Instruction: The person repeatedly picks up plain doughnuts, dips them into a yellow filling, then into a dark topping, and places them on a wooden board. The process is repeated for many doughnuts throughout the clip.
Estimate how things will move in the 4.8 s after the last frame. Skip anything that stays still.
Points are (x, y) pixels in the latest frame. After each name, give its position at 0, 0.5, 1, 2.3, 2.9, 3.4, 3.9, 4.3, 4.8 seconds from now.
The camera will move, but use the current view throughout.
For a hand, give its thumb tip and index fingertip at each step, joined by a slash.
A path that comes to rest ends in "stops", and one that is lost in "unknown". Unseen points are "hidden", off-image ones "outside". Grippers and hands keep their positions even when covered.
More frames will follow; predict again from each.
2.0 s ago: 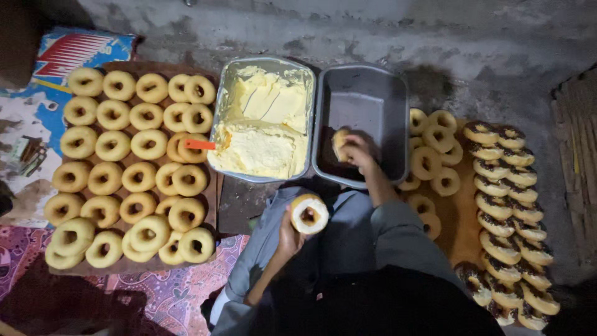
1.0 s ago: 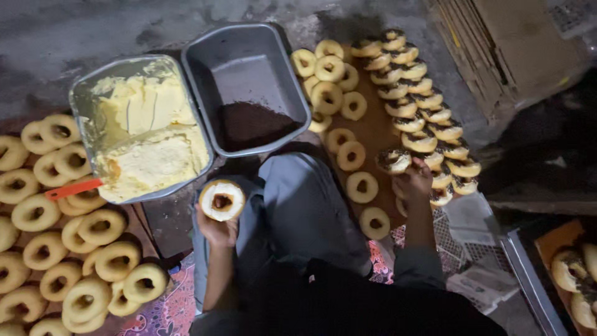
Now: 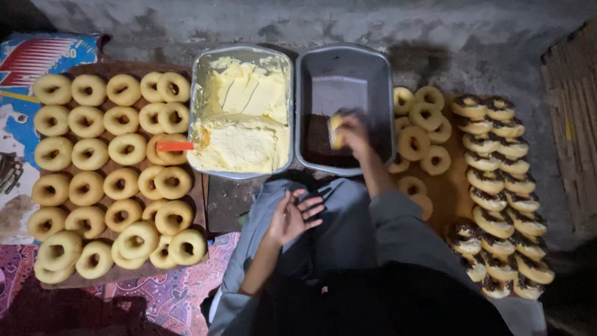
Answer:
ring doughnut: (337, 132) (341, 143) (421, 201) (468, 217) hidden hidden hidden hidden hidden
ring doughnut: (413, 143) (413, 143) (413, 143) (413, 143) (413, 143) (408, 141) (362, 160) (262, 210) (213, 145)
ring doughnut: (435, 160) (435, 160) (435, 160) (435, 160) hidden hidden hidden (235, 193) (213, 197)
left hand: (287, 194)/(303, 192) (287, 194)/(304, 193) (285, 196)/(301, 195) (285, 195)/(301, 192) (207, 236)/(216, 234) outside (121, 264)/(107, 253) (213, 208)/(212, 203) (164, 213)/(186, 199)
right hand: (338, 130)/(339, 119) (357, 139)/(350, 133) (438, 199)/(424, 188) (473, 219)/(478, 215) (419, 153)/(422, 149) (292, 164)/(289, 156) (306, 176)/(304, 160) (260, 193)/(262, 187) (214, 164)/(202, 151)

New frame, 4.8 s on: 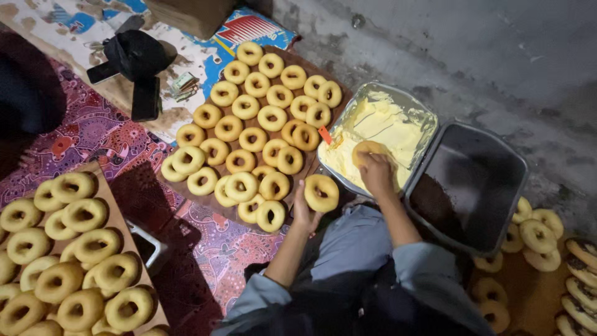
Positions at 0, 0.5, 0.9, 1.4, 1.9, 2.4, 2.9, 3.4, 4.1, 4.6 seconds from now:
ring doughnut: (370, 156) (376, 164) (372, 180) (393, 208) (435, 198) (476, 243) (561, 327) (464, 196) (544, 313) outside
ring doughnut: (321, 193) (329, 192) (342, 200) (364, 210) (380, 241) (376, 233) (377, 226) (378, 230) (378, 226) (409, 255)
left hand: (299, 181)/(318, 181) (311, 189)/(327, 179) (324, 191)/(342, 187) (349, 196)/(370, 197) (368, 222)/(387, 227) (359, 216)/(378, 221) (359, 208)/(377, 211) (359, 211)/(381, 216) (358, 210)/(375, 211) (393, 234)/(410, 244)
right hand: (358, 170)/(357, 155) (359, 174)/(360, 160) (355, 193)/(360, 177) (387, 226)/(394, 206) (434, 204)/(438, 192) (491, 256)/(488, 245) outside (459, 202)/(466, 193) outside/(556, 325) outside

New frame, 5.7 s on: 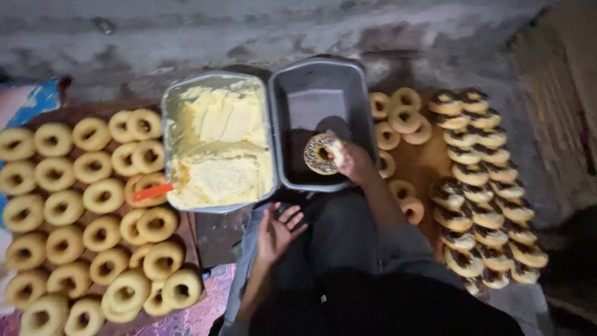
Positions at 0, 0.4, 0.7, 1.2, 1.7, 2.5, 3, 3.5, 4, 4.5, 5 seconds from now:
ring doughnut: (324, 154) (433, 163) (435, 169) stops
ring doughnut: (405, 119) (405, 119) (405, 119) (403, 110) (416, 118) (214, 216) (209, 195) (218, 192) (292, 138) (303, 149) (433, 146)
ring doughnut: (418, 130) (418, 130) (418, 130) (418, 130) (346, 169) (232, 232) (222, 225) (221, 224) (263, 218) (284, 222) (271, 219)
left hand: (265, 211)/(279, 205) (257, 207)/(273, 201) (259, 207)/(275, 200) (256, 206)/(272, 197) (264, 205)/(281, 196) (198, 244)/(218, 224) (194, 241)/(206, 221) (200, 241)/(210, 221) (241, 224)/(254, 212) (261, 220)/(275, 211) (250, 221)/(264, 210)
right hand: (340, 150)/(332, 143) (445, 173)/(450, 162) (437, 171)/(449, 163) (398, 107)/(408, 109) (411, 118)/(420, 118) (232, 218)/(225, 204) (225, 206)/(211, 195) (227, 204)/(215, 192) (296, 135)/(293, 123) (311, 149)/(305, 142) (432, 156)/(440, 143)

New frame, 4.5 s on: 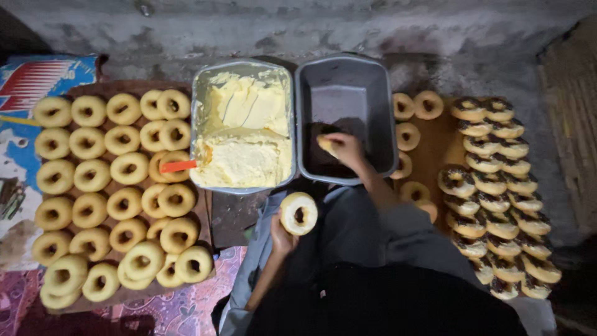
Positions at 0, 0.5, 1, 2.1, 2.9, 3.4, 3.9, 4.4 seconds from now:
ring doughnut: (328, 144) (456, 156) (453, 157) (450, 159) hidden hidden hidden hidden
ring doughnut: (298, 214) (285, 210) (298, 211) (363, 154) (449, 137) (448, 141) stops
ring doughnut: (402, 105) (402, 105) (402, 105) (402, 105) (402, 105) (402, 105) (314, 232) (287, 169)
ring doughnut: (428, 105) (428, 105) (428, 105) (428, 105) (428, 105) (433, 103) (290, 194) (290, 220)
left hand: (278, 209)/(292, 202) (267, 208)/(281, 199) (283, 208)/(302, 200) (278, 192)/(296, 187) (277, 184)/(298, 178) (277, 185)/(298, 180) (284, 198)/(301, 187) (260, 216)/(286, 204)
right hand: (334, 145)/(329, 138) (455, 167)/(465, 154) (439, 161)/(440, 154) (384, 146)/(375, 140) (453, 121)/(457, 121) (411, 99)/(425, 91) (323, 222)/(313, 209) (285, 180)/(287, 163)

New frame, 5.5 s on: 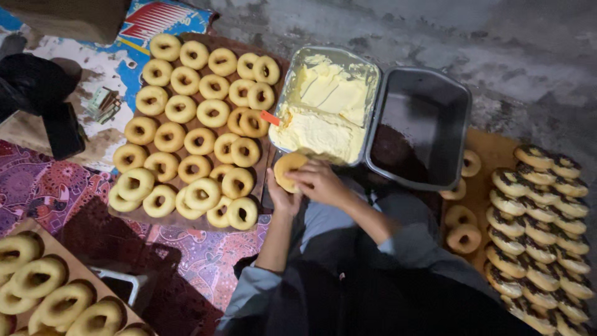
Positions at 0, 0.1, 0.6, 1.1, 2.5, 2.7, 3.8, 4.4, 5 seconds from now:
ring doughnut: (292, 172) (313, 146) (362, 151) (405, 160) (516, 168) stops
ring doughnut: (299, 177) (295, 175) (328, 172) (360, 203) (377, 203) (393, 185) (517, 154) (509, 150) (509, 150)
left hand: (269, 172)/(289, 162) (272, 170)/(291, 161) (307, 161)/(326, 156) (342, 190)/(360, 190) (369, 183)/(382, 188) (363, 180)/(378, 187) (347, 170)/(364, 172) (350, 170)/(368, 173) (345, 187)/(360, 190)
right hand: (305, 176)/(298, 165) (314, 164)/(307, 154) (357, 167)/(358, 148) (404, 162)/(404, 148) (419, 180)/(411, 167) (406, 177)/(395, 174) (533, 159)/(539, 155) (515, 196)/(513, 203) (456, 305)/(468, 311)

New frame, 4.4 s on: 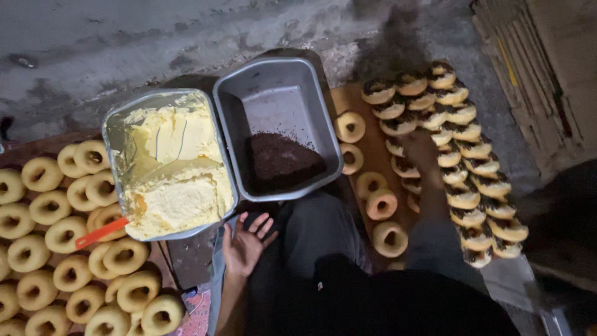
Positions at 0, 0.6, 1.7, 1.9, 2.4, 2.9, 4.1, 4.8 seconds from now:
ring doughnut: (390, 239) (390, 239) (213, 257) (189, 200) (186, 199) (184, 221) (284, 168) (418, 287)
ring doughnut: hidden (404, 278) (195, 266) (178, 272) (186, 255) (186, 252) (253, 238) (226, 251)
left hand: (225, 225)/(245, 215) (234, 242)/(249, 235) (182, 274)/(202, 250) (148, 284)/(170, 260) (164, 269)/(175, 251) (163, 267)/(178, 246) (230, 242)/(246, 229) (203, 256)/(218, 240)
right hand: (400, 140)/(403, 146) (407, 269)/(421, 266) (215, 279)/(208, 260) (186, 228)/(172, 221) (180, 229)/(166, 223) (183, 243)/(167, 238) (296, 163)/(288, 156) (435, 295)/(429, 279)

